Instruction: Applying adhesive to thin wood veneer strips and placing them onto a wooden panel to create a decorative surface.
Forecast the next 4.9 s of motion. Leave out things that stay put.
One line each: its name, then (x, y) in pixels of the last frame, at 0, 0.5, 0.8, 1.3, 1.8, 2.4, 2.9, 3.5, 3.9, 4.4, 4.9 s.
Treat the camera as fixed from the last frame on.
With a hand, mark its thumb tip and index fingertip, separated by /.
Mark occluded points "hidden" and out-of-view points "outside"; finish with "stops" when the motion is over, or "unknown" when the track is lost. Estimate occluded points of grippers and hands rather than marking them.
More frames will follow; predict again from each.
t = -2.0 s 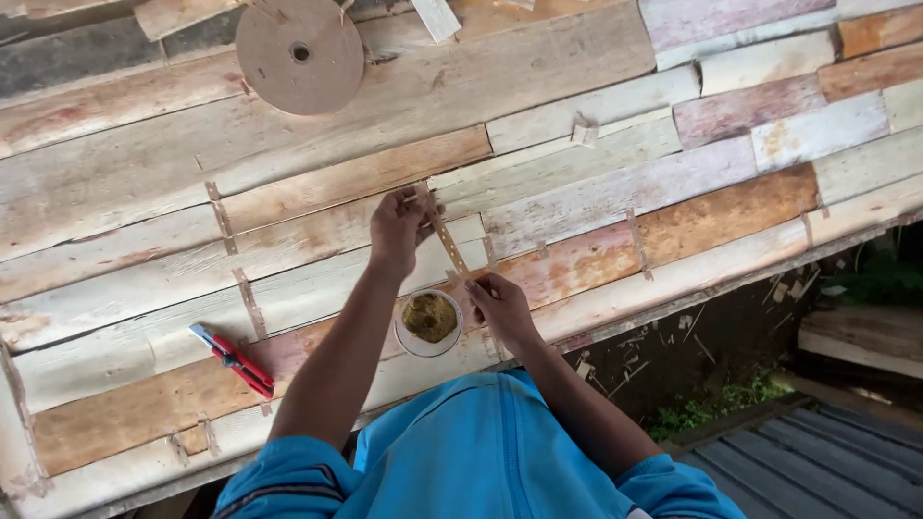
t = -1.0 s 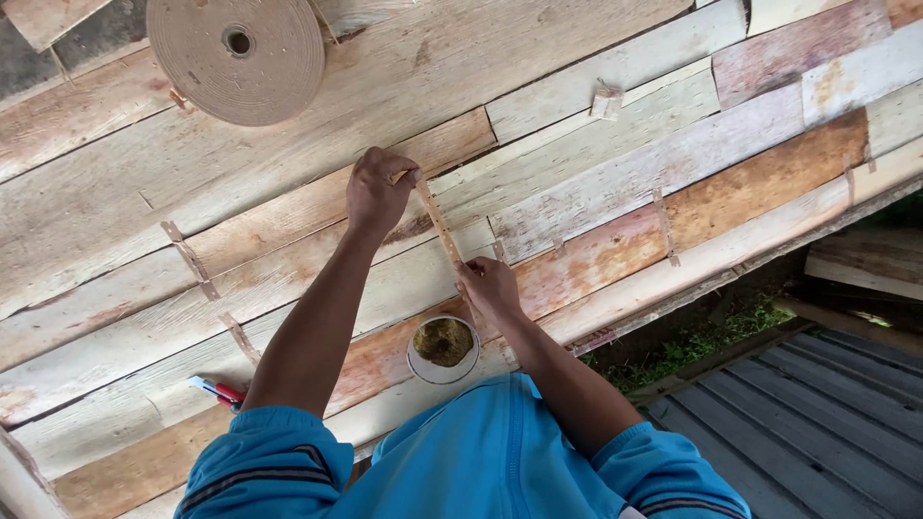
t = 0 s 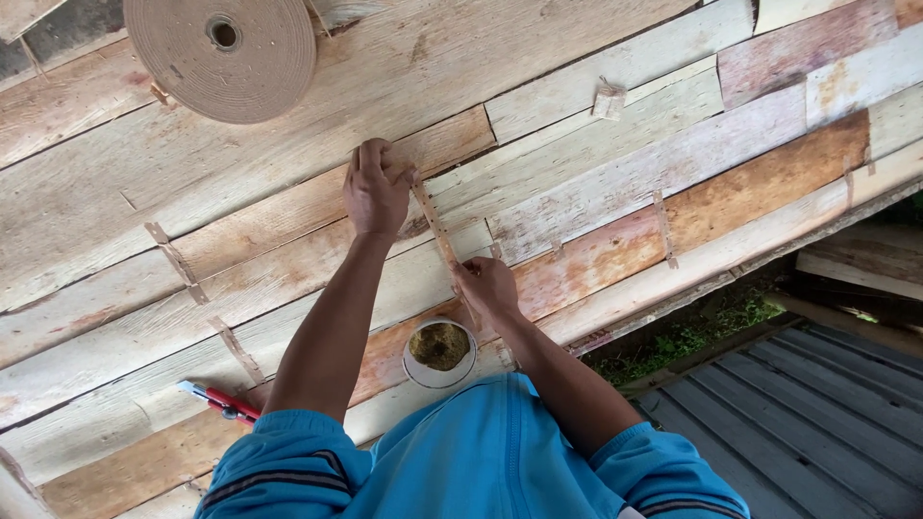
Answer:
brown paper tape strip: (436, 223) (450, 258) (454, 262) (456, 266) (465, 264) (494, 267) (455, 203) stops
left hand: (414, 172)/(390, 152) (465, 175)/(417, 130) (484, 193)/(446, 144) (470, 189)/(429, 142) (494, 201)/(459, 150) (486, 196)/(452, 147) (420, 206)/(409, 161) (417, 177)/(407, 143) (422, 177)/(407, 142) (435, 204)/(409, 145) (446, 210)/(410, 147)
right hand: (450, 264)/(454, 274) (453, 260)/(455, 271) (457, 258)/(456, 274) (453, 268)/(456, 281) (467, 264)/(473, 272) (487, 286)/(492, 290) (435, 239)/(461, 217) stops

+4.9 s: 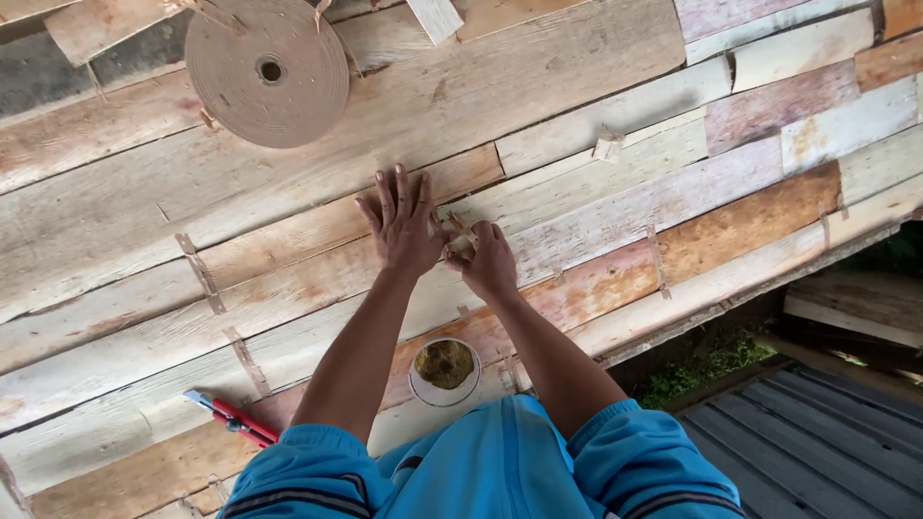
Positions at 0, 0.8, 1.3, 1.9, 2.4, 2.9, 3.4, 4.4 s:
brown paper tape strip: (460, 223) (461, 229) (472, 307) (470, 359) (570, 284) (587, 272) (505, 268) hidden
white bowl with brownish sponge: (444, 371) (444, 371) (444, 371) (450, 370) (547, 321) (583, 308) stops
left hand: (457, 232)/(426, 174) (444, 251)/(433, 185) (465, 285)/(468, 285) (421, 358)/(410, 347) (524, 314)/(513, 304) (505, 294)/(490, 271) (502, 299)/(487, 271) (504, 296)/(483, 255)
right hand: (443, 262)/(473, 236) (449, 263)/(473, 238) (481, 322)/(474, 310) (490, 364)/(486, 360) (579, 300)/(578, 303) (588, 279)/(590, 268) (522, 262)/(524, 262) (509, 257)/(506, 234)

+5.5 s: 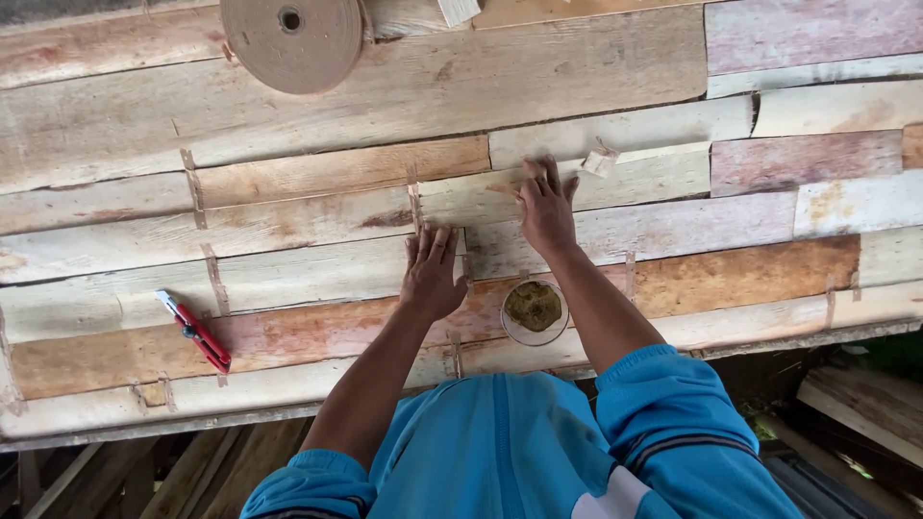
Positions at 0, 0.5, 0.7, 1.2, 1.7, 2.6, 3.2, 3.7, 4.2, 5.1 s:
brown paper tape strip: (502, 189) (502, 190) (503, 188) (503, 189) (504, 191) (487, 197) (476, 202) (478, 202) (486, 192) (502, 172)
left hand: (462, 280)/(455, 231) (461, 281)/(456, 231) (457, 252)/(452, 219) (470, 216)/(462, 170) (476, 231)/(463, 170) (434, 241)/(418, 183) (423, 215)/(430, 183) (448, 235)/(433, 180) (449, 230)/(433, 178) (482, 189)/(467, 143)
right hand: (517, 199)/(524, 197) (516, 199)/(521, 195) (518, 200)/(522, 195) (523, 200)/(522, 193) (522, 203)/(524, 196) (497, 196)/(504, 191) (493, 204)/(497, 198) (491, 202)/(495, 197) (497, 195)/(500, 194) (514, 181)/(518, 180)

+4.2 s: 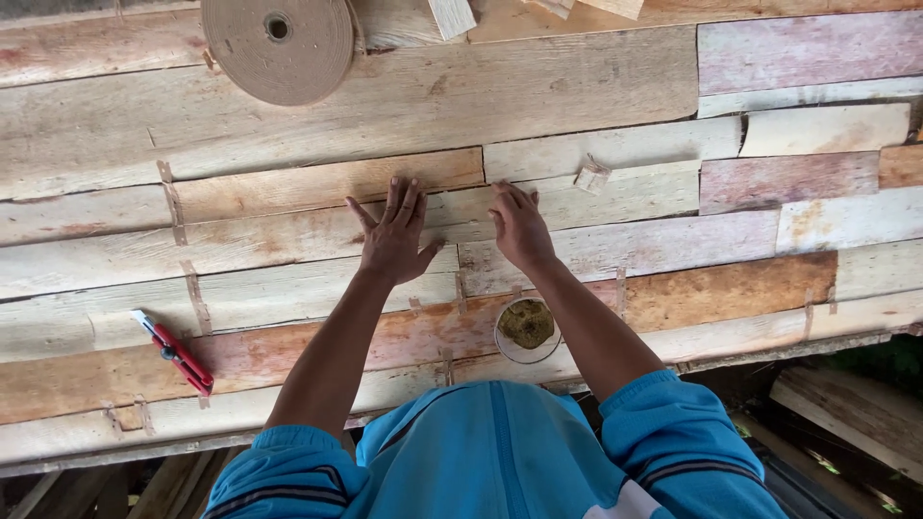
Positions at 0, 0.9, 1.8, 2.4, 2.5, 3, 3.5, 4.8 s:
brown paper tape strip: (478, 207) (495, 188) (615, 183) (688, 180) (704, 193) (672, 189) (650, 168) (717, 178)
long pale greenish veneer strip: (562, 200) (562, 200) (562, 200) (562, 200) (562, 200) (547, 205) stops
left hand: (441, 246)/(425, 193) (475, 205)/(460, 157) (475, 204)/(462, 156) (478, 204)/(463, 155) (478, 204)/(463, 156) (546, 240)/(542, 177) (564, 236)/(563, 182) (580, 228)/(593, 196)
right hand: (490, 210)/(493, 209) (508, 197)/(511, 196) (527, 199)/(531, 197) (679, 199)/(684, 205) (695, 210)/(696, 216) (685, 204)/(692, 206) (660, 187)/(667, 175) (721, 191)/(721, 194)

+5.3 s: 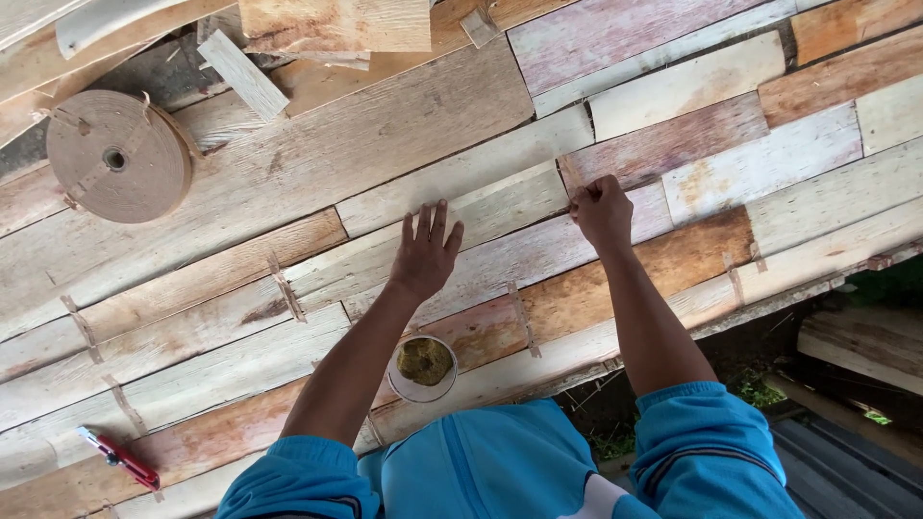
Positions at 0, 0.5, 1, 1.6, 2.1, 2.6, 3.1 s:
brown paper tape strip: (573, 174) (575, 178) (552, 195) (554, 197) (470, 214) (309, 259) (314, 264)
left hand: (451, 255)/(458, 225) (453, 257)/(452, 219) (451, 255)/(452, 217) (375, 286)/(347, 253) (300, 312)/(286, 283) (308, 323)/(284, 291) (306, 323)/(285, 289)
right hand: (580, 191)/(583, 196) (583, 194)/(587, 201) (568, 211)/(574, 215) (565, 212)/(574, 210) (482, 228)/(489, 223) (323, 281)/(324, 259) (324, 284)/(329, 280)

